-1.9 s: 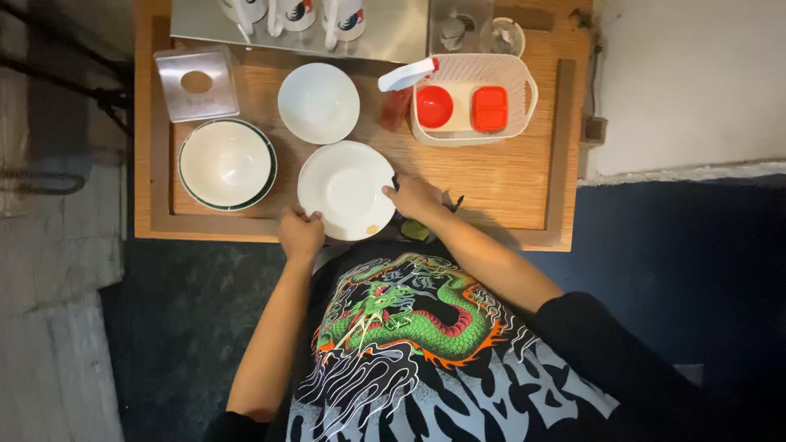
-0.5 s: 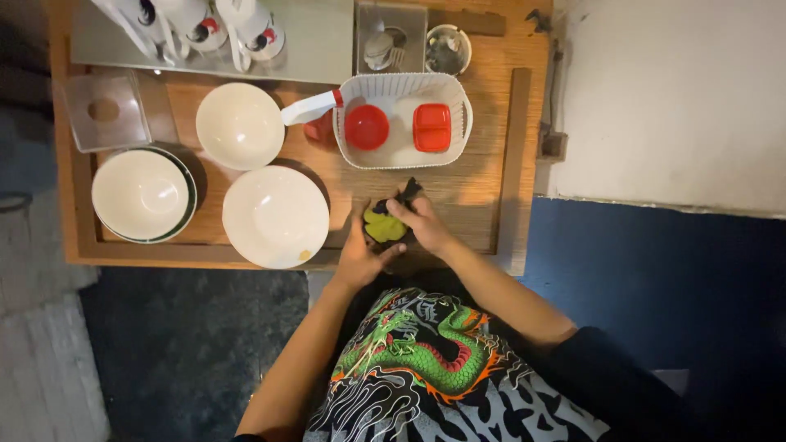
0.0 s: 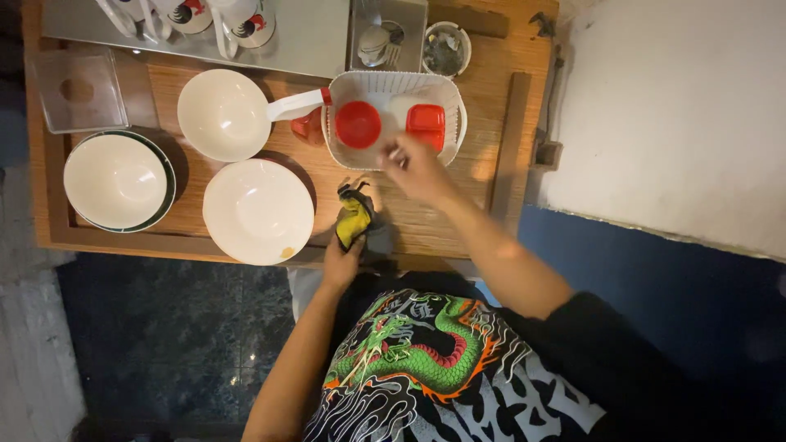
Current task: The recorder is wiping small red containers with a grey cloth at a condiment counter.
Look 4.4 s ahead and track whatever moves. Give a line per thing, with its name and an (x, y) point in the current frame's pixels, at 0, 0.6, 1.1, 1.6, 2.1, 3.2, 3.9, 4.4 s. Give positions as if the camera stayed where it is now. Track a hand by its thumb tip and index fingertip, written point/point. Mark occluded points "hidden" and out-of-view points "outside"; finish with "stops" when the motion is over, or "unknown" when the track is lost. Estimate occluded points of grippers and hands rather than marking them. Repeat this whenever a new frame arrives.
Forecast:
small round red bowl: (357, 124) (361, 119) (331, 226) (255, 224) (283, 216) (315, 220) (317, 248) (324, 215)
grey and yellow-green cloth: (354, 217) (341, 212) (345, 195) (352, 216) (377, 190) (431, 221) (400, 201) (339, 216)
left hand: (363, 236)/(356, 225) (343, 237)/(309, 213) (290, 206)/(332, 202) (205, 214)/(247, 203) (241, 199)/(278, 198) (288, 203)/(315, 203) (279, 237)/(316, 223) (297, 211)/(316, 197)
right hand: (375, 165)/(378, 160) (378, 113)/(376, 99) (359, 211)/(359, 209) (372, 230)/(362, 204) (392, 196)/(406, 174) (462, 190)/(456, 177) (383, 202)/(384, 171) (339, 250)/(320, 211)

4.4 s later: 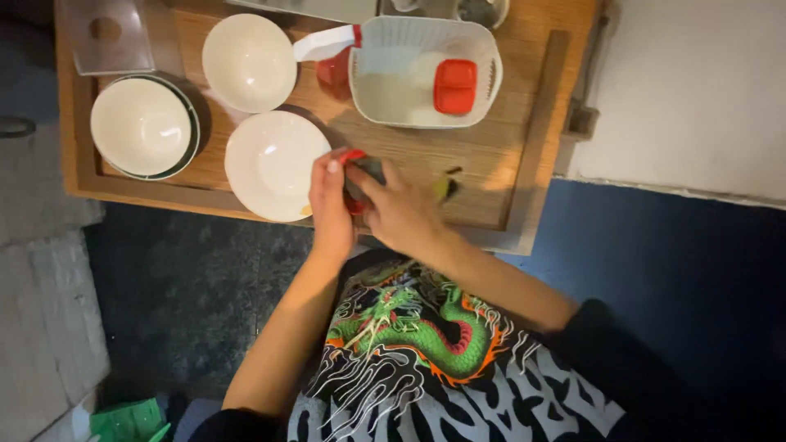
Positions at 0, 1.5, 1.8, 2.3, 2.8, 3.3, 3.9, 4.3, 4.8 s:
small round red bowl: (352, 180) (155, 154) (235, 147) (245, 145) (237, 139) (185, 113) (254, 139) (252, 128) (245, 118)
grey and yellow-green cloth: (371, 176) (240, 194) (253, 162) (250, 158) (243, 128) (209, 199) (253, 133) (244, 161) (299, 164)
left hand: (330, 167)/(348, 155) (162, 181)/(154, 125) (207, 110)/(248, 122) (216, 109)/(252, 118) (201, 105)/(244, 108) (156, 107)/(203, 86) (231, 105)/(264, 111) (219, 99)/(257, 107) (183, 80)/(241, 82)
right hand: (369, 211)/(352, 170) (235, 173)/(216, 159) (263, 186)/(231, 147) (253, 190)/(232, 147) (245, 160)/(230, 124) (210, 185)/(204, 144) (262, 154)/(234, 122) (242, 188)/(223, 150) (296, 159)/(306, 126)

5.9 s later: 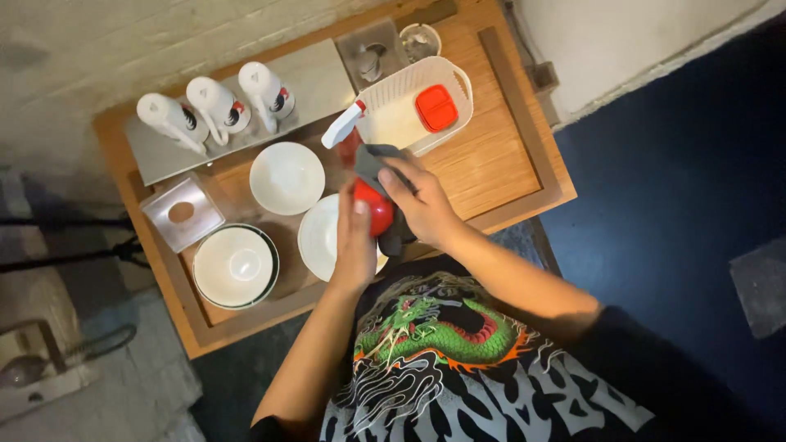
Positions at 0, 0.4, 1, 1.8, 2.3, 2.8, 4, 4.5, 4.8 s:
small round red bowl: (373, 207) (315, 196) (367, 234) (423, 227) (444, 186) (460, 197) (460, 189) (461, 220) (461, 205)
grey and yellow-green cloth: (382, 178) (385, 251) (410, 216) (448, 190) (466, 176) (473, 171) (486, 200) (478, 174) (455, 171)
left hand: (360, 201)/(366, 173) (302, 209)/(280, 181) (323, 244)/(344, 199) (392, 222)/(410, 190) (433, 207)/(439, 194) (469, 224)/(467, 214) (487, 217)/(465, 199) (483, 236)/(472, 218) (486, 234)/(473, 212)
right hand: (383, 177)/(371, 164) (367, 236)/(349, 204) (410, 245)/(400, 228) (447, 209)/(440, 188) (466, 170)/(447, 158) (472, 163)/(450, 153) (476, 161)/(456, 163) (474, 196)/(460, 181) (462, 160)/(448, 171)

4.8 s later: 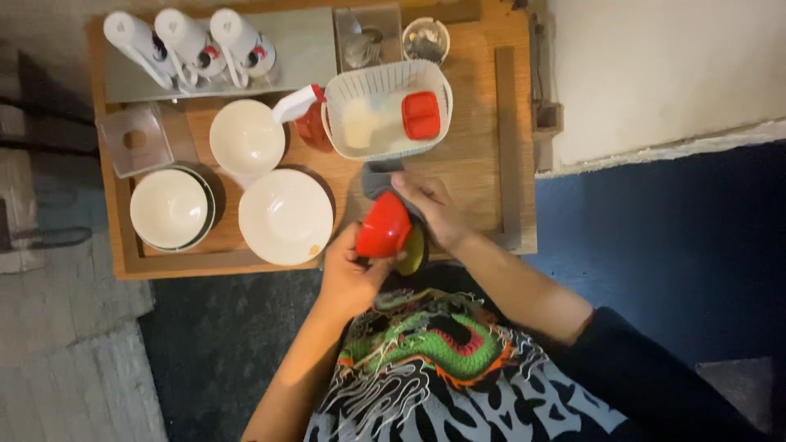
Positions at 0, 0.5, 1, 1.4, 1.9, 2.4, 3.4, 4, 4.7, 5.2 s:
small round red bowl: (383, 226) (385, 234) (382, 223) (363, 219) (285, 221) (186, 226) (151, 226) (130, 236) (144, 221) (154, 210)
grey and yellow-green cloth: (393, 190) (402, 183) (395, 178) (384, 182) (313, 207) (198, 227) (160, 208) (125, 224) (84, 213) (170, 170)
left hand: (400, 261)/(393, 236) (395, 254)/(379, 242) (399, 246)/(388, 228) (375, 232)/(368, 204) (283, 228)/(281, 212) (181, 240)/(183, 231) (139, 240)/(158, 218) (75, 246)/(149, 204) (58, 246)/(114, 195) (136, 227)/(118, 200)
right hand: (400, 182)/(388, 188) (390, 206)/(386, 190) (389, 182)/(382, 177) (375, 196)/(371, 182) (305, 232)/(295, 212) (204, 247)/(180, 235) (159, 237)/(150, 206) (142, 215)/(108, 189) (88, 234)/(68, 205) (185, 171)/(180, 151)

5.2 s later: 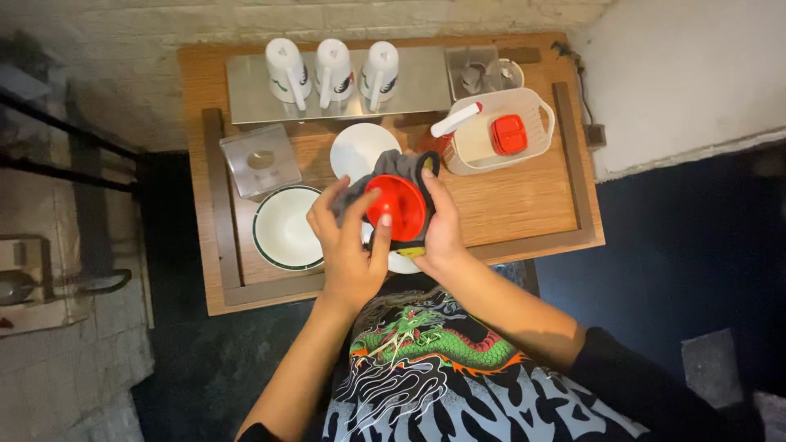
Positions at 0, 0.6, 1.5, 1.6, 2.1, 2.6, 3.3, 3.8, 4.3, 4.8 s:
small round red bowl: (395, 207) (446, 197) (545, 200) (549, 212) (560, 216) hidden hidden (572, 209) (581, 201) (574, 204)
grey and yellow-green cloth: (399, 172) (450, 177) (503, 207) (515, 215) (531, 209) (586, 196) (600, 202) (520, 213) (582, 177) (603, 195)
left hand: (389, 223)/(382, 196) (440, 233)/(446, 207) (576, 246)/(550, 217) (566, 229)/(544, 217) (594, 262)/(564, 219) (527, 237)/(540, 220) (558, 204)/(571, 198) (614, 236)/(585, 225) (597, 231)/(582, 207) (539, 197)/(561, 204)
right hand: (430, 171)/(403, 156) (463, 195)/(464, 153) (558, 176)/(527, 179) (569, 191)/(543, 171) (569, 194)/(545, 183) (571, 236)/(580, 202) (590, 224)/(597, 196) (571, 181)/(540, 177) (592, 187)/(576, 170) (590, 224)/(601, 194)

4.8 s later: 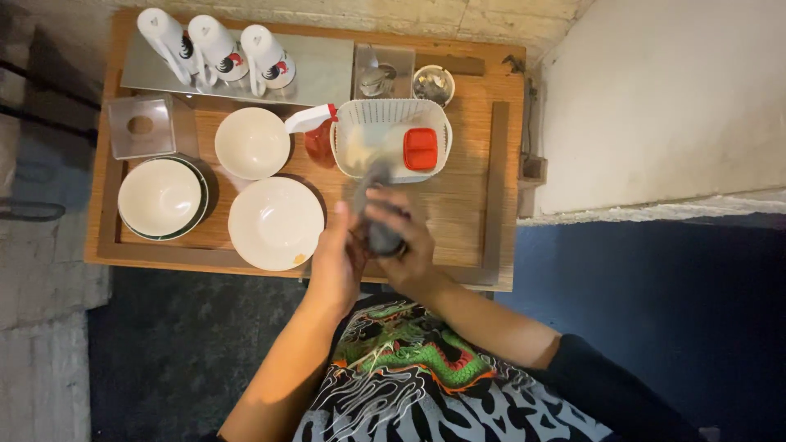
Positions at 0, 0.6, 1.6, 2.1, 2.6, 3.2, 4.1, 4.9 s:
small round red bowl: (393, 219) (385, 222) (371, 251) (386, 220) (390, 227) (371, 232) (346, 222) (183, 203)
grey and yellow-green cloth: (379, 211) (350, 205) (378, 213) (341, 219) (400, 197) (398, 193) (391, 199) (180, 188)
left hand: (342, 204)/(382, 216) (385, 226)/(391, 228) (352, 213)/(387, 212) (393, 259)/(402, 225) (381, 270)/(408, 233) (354, 211)/(398, 214) (313, 226)/(347, 215) (147, 188)/(191, 177)
right hand: (365, 242)/(369, 209) (409, 189)/(383, 183) (375, 239)/(375, 206) (414, 190)/(386, 184) (402, 211)/(395, 191) (372, 250)/(377, 211) (414, 170)/(385, 166) (175, 248)/(155, 202)

